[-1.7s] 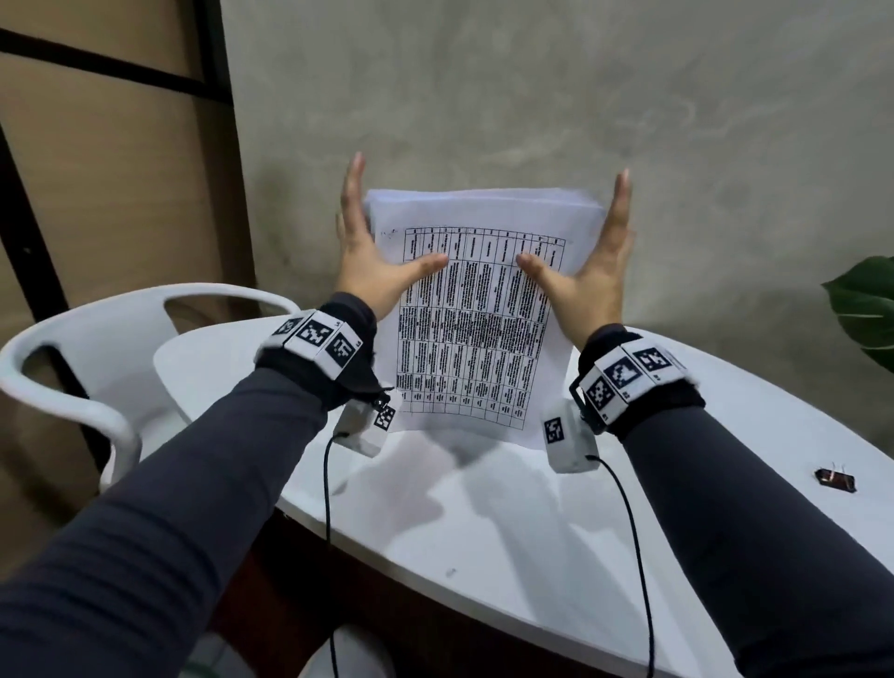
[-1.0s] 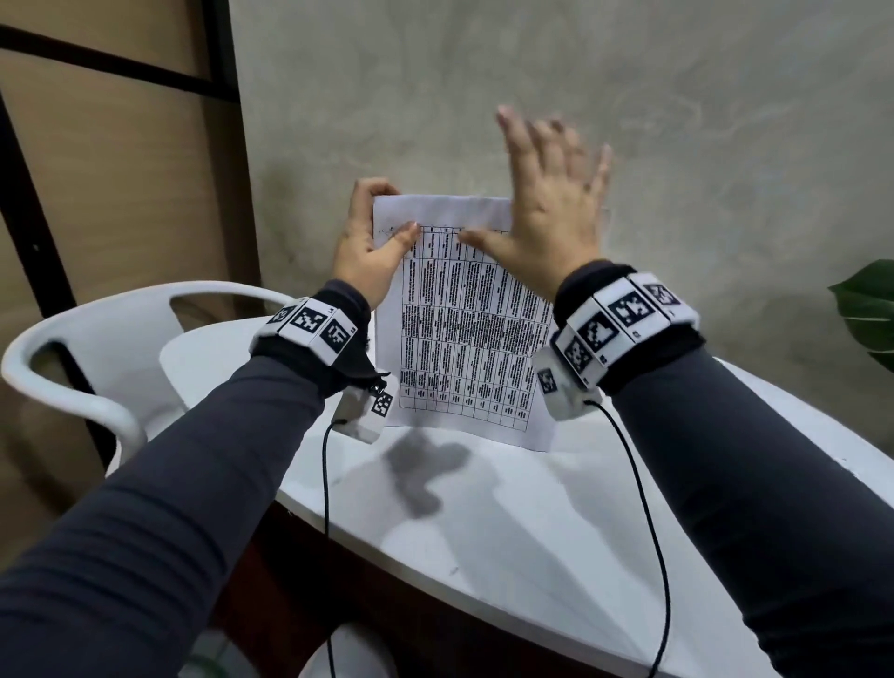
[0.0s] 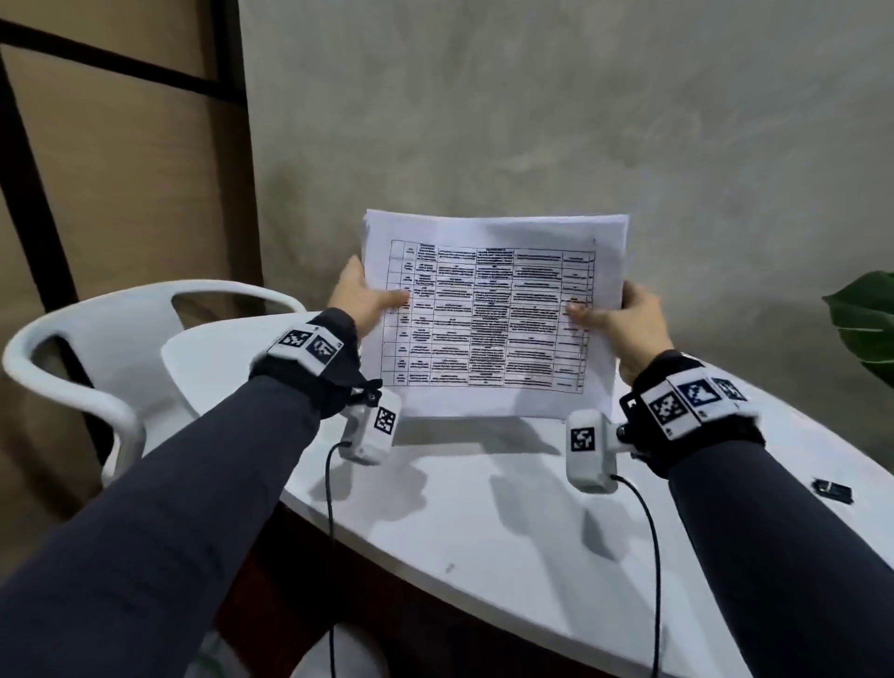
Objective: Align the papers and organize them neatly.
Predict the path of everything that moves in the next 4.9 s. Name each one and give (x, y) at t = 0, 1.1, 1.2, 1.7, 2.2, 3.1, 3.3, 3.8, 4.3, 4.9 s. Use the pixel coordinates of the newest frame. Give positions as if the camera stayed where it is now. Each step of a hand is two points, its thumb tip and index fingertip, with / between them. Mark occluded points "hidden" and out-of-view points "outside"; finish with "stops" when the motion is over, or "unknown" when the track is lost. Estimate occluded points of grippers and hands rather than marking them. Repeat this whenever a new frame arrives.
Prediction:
stack of printed papers: (493, 316) (501, 293) (509, 282) (488, 325) (488, 328) (508, 280) (514, 314) (496, 352) (489, 343) (521, 296)
left hand: (407, 301)/(388, 271) (434, 234)/(360, 139) (445, 256)/(361, 203) (449, 289)/(393, 260) (422, 194)/(412, 191) (405, 296)/(331, 242) (421, 306)/(419, 284) (430, 349)/(417, 346) (410, 344)/(410, 336) (469, 262)/(369, 180)
right hand: (565, 314)/(576, 289) (549, 272)/(554, 261) (556, 262)/(564, 261) (530, 309)/(553, 296) (601, 216)/(588, 207) (587, 216)/(590, 195) (611, 280)/(614, 259) (562, 372)/(561, 354) (565, 352)/(589, 322) (569, 244)/(579, 236)

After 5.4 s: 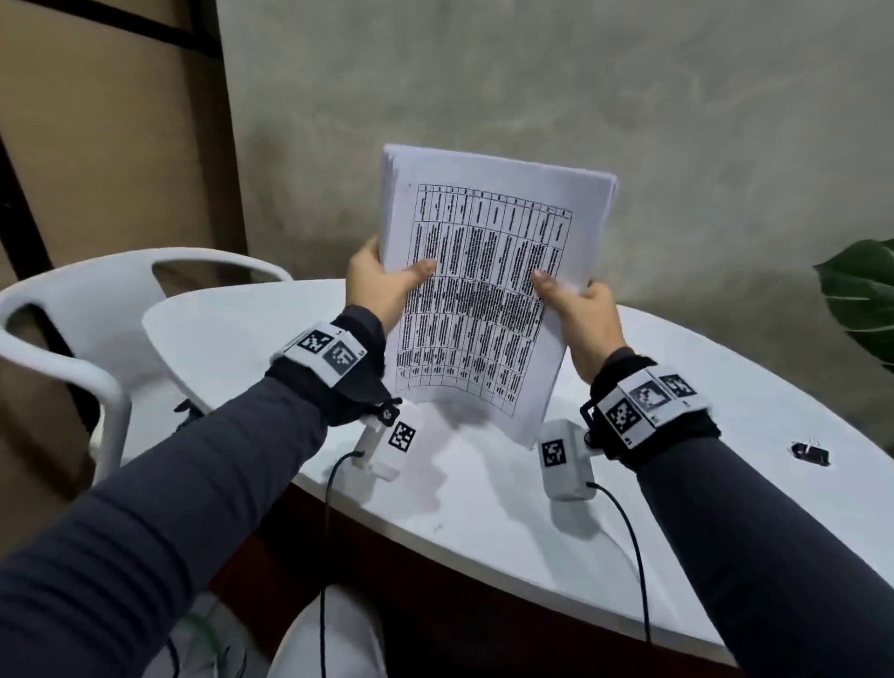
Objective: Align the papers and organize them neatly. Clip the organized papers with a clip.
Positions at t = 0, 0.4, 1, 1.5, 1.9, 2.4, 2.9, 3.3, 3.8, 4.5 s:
stack of printed papers: (483, 291) (480, 292) (485, 252) (475, 284) (484, 287) (542, 286) (519, 288) (449, 280) (452, 291) (462, 296)
black binder clip: (810, 453) (810, 453) (810, 453) (810, 453) (810, 453) (728, 428) (671, 410) (567, 401) (613, 167) (462, 124)
left hand: (436, 259)/(414, 236) (462, 212)/(417, 182) (444, 234)/(397, 241) (433, 273)/(421, 279) (436, 276)/(423, 274) (496, 275)/(483, 278) (477, 272)/(461, 273) (409, 268)/(388, 274) (412, 278)/(394, 272) (412, 279)/(404, 269)
right hand: (536, 264)/(559, 275) (538, 209)/(578, 186) (523, 260)/(560, 276) (508, 300)/(518, 312) (520, 310)/(535, 328) (746, 408)/(763, 388) (678, 404)/(674, 397) (567, 389)/(576, 396) (631, 169)/(666, 150) (477, 135)/(494, 93)

